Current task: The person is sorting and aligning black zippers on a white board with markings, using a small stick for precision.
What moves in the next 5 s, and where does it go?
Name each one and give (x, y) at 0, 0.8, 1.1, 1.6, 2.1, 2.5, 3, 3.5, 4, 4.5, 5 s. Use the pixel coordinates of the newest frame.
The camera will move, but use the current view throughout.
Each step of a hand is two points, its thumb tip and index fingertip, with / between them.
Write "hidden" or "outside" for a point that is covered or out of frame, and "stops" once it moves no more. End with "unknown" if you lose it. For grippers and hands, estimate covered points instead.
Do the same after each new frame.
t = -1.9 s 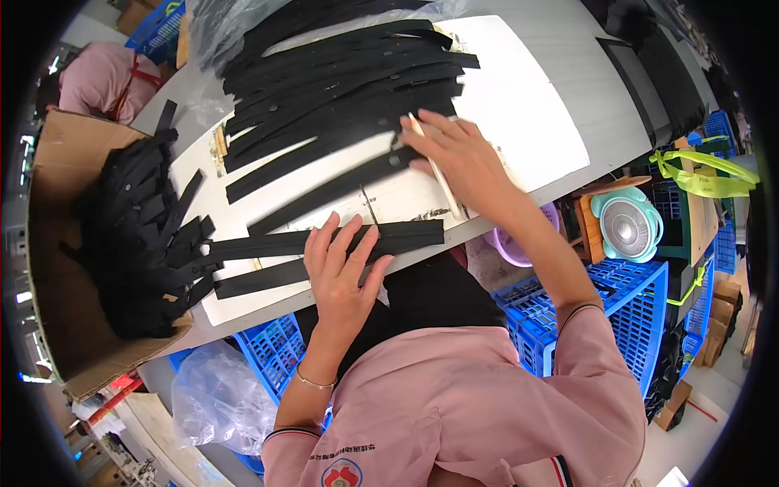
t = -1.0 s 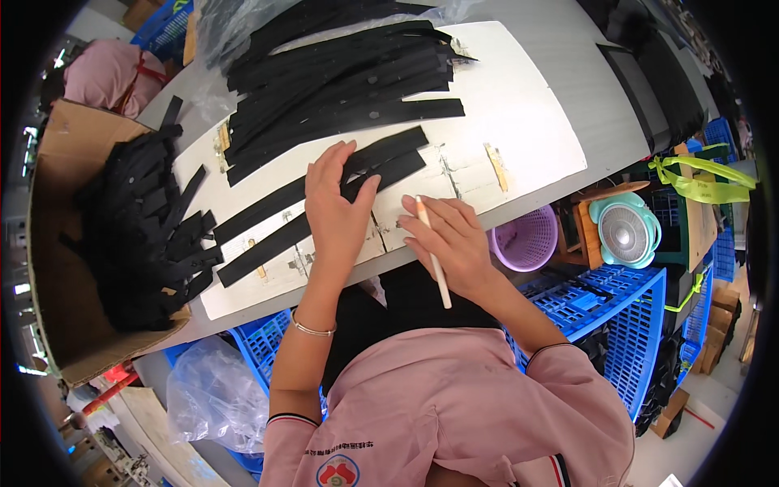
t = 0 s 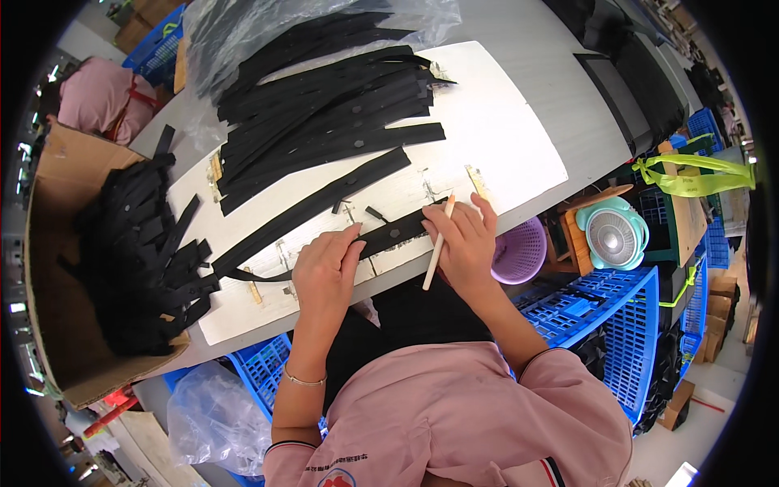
white marking pencil: (439, 241) (486, 240) (490, 231) (338, 239) (336, 245) (334, 250) (409, 208) (409, 210) (403, 215) (458, 200) (481, 180)
black zipper: (349, 250) (354, 241) (345, 245) (345, 244) (347, 245) (348, 245) (356, 242) (350, 245) (354, 243) (359, 241) (362, 239)
left hand: (359, 247)/(358, 231) (322, 292)/(286, 267) (321, 294)/(286, 268) (327, 290)/(288, 265) unknown
right hand: (427, 226)/(429, 207) (474, 212)/(468, 201) (462, 209)/(455, 187) (304, 249)/(305, 249) (303, 252)/(306, 252) (304, 266)/(309, 267) (374, 212)/(374, 222) (374, 213)/(374, 223) (368, 223)/(375, 233) (415, 210)/(413, 224) (449, 179)/(443, 189)

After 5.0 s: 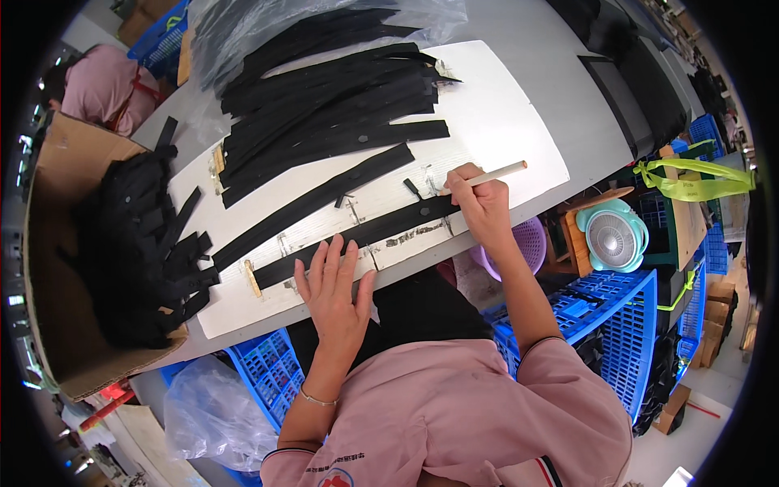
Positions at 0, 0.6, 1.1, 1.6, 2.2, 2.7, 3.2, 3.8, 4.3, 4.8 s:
white marking pencil: (484, 178) (475, 178) (475, 181) (472, 181) (487, 190) (438, 174) (438, 241) (446, 249) (446, 245) (459, 239)
black zipper: (364, 234) (363, 235) (364, 239) (365, 239) (365, 233) (336, 168) (350, 158) stops
black zipper: (312, 201) (312, 201) (312, 201) (312, 201) (312, 201) (311, 217) (326, 240) (349, 250) (396, 246) (369, 232)
left hand: (371, 276)/(354, 246) (394, 252)/(385, 231) (430, 220)/(429, 209) (430, 218)/(428, 208) (386, 208)/(380, 186) (338, 217)/(338, 202) (374, 240)/(365, 216) (402, 224)/(406, 199) (430, 224)/(417, 203) (334, 260)/(325, 236)
right hand: (453, 175)/(446, 186) (444, 181)/(442, 187) (445, 181)/(443, 189) (443, 189)/(447, 199) (456, 181)/(448, 188) (416, 168)/(427, 155) (423, 236)/(422, 211) (431, 241)/(432, 214) (428, 237)/(434, 212) (444, 228)/(451, 201)

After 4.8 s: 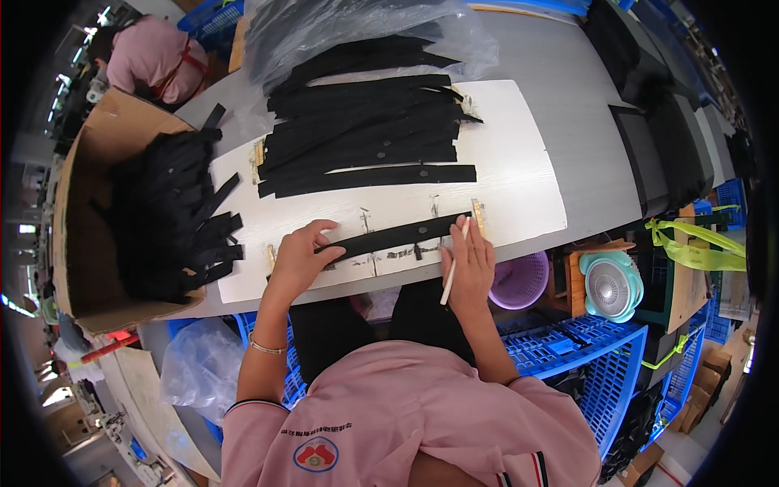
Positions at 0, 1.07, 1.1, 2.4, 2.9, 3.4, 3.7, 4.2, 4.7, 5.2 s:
white marking pencil: (455, 262) (449, 255) (432, 250) (354, 246) (419, 228) (416, 228) (416, 232) (413, 237) (485, 211) (475, 217)
left hand: (345, 258)/(342, 236) (337, 285)/(309, 255) unknown
right hand: (445, 249)/(455, 227) (431, 235)/(430, 215) (410, 234)/(407, 216) (329, 249)/(331, 253) (392, 223)/(385, 230) (392, 223)/(391, 230) (388, 226)/(389, 235) (388, 236)/(392, 249) (462, 204)/(454, 214) (451, 209)/(449, 217)

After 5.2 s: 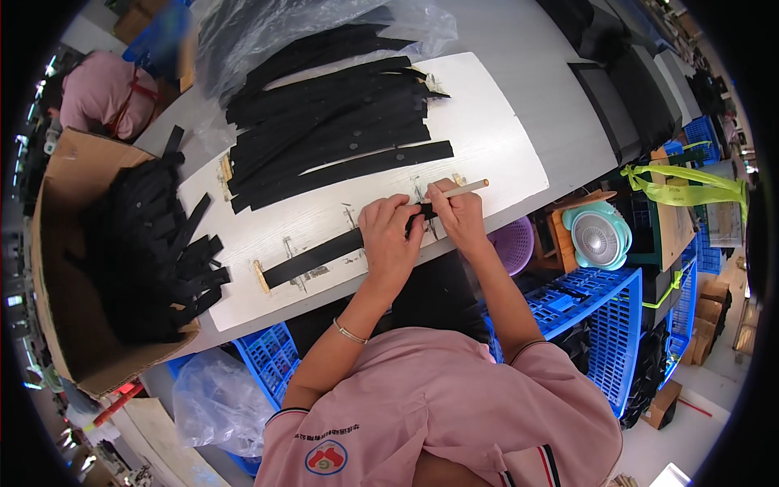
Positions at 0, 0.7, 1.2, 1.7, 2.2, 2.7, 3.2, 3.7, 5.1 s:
white marking pencil: (455, 191) (439, 187) (439, 185) (466, 199) (472, 185) (471, 177) (472, 175) (472, 175) (473, 226)
pile of black zippers: (331, 123) (331, 123) (320, 110) (300, 90) (292, 84) stops
left hand: (419, 219)/(415, 210) (411, 217)/(405, 202) (361, 133)/(331, 81) (334, 74)/(305, 43) (299, 208)/(283, 176) (196, 280)/(173, 247) (208, 285)/(186, 264) (214, 236)/(204, 227) (328, 281)/(290, 257)
right hand: (430, 187)/(429, 196) (422, 195)/(424, 203) (421, 184)/(419, 193) (443, 193)/(439, 206) (450, 177)/(443, 191) (450, 169)/(445, 183) (452, 170)/(446, 183) (450, 170)/(445, 183) (460, 217)/(455, 192)

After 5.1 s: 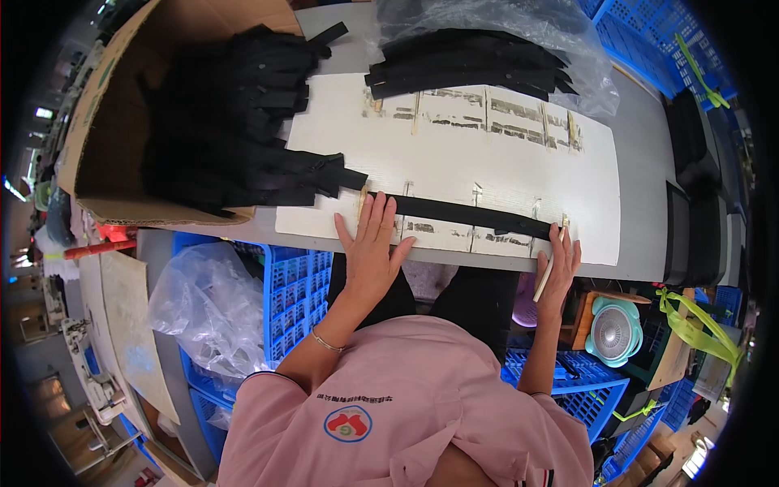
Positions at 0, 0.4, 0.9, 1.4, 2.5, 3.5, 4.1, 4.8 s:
white marking pencil: (549, 265) (547, 266) (453, 212) (451, 214) (515, 222) (506, 226) (530, 269) (531, 271)
left hand: (412, 243)/(392, 202) (410, 246)/(390, 205) (415, 246)/(395, 205) (417, 247)/(395, 205) (408, 246)/(389, 206) (459, 225)/(460, 219) (452, 225)/(454, 218) (514, 228)/(517, 221)
right hand: (541, 252)/(552, 231) (534, 242)/(541, 220) (427, 202)/(421, 199) (424, 202)/(421, 201) (496, 207)/(486, 212) (487, 215)/(480, 224) (526, 250)/(543, 231) (526, 247)/(543, 230)

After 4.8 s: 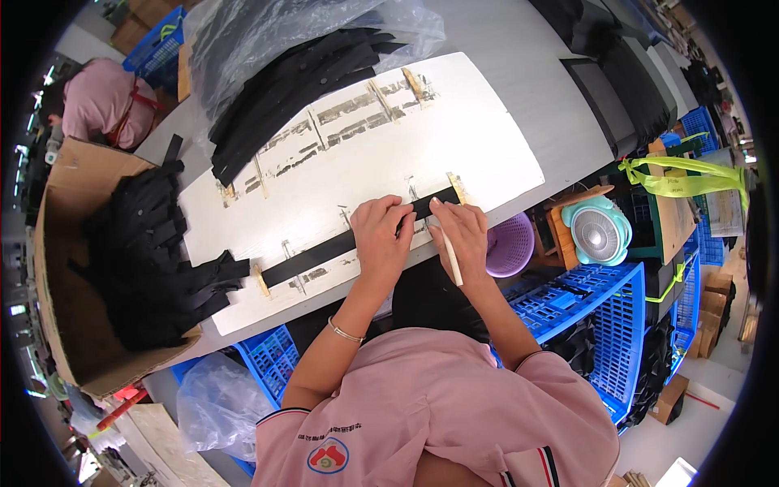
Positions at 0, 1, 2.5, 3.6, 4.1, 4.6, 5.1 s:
white marking pencil: (448, 247) (460, 196) (282, 256) (434, 240) (434, 243) (436, 245) (462, 231)
black zipper: (362, 235) (361, 238) (322, 147) stops
black zipper: hidden hidden hidden (327, 226) (330, 224) (338, 242) (357, 232)
right hand: (432, 226)/(435, 204) (434, 193)/(433, 204) (277, 258)/(263, 247) (427, 224)/(424, 213) (428, 229)/(423, 213) (428, 233)/(428, 213) (447, 221)/(450, 199)

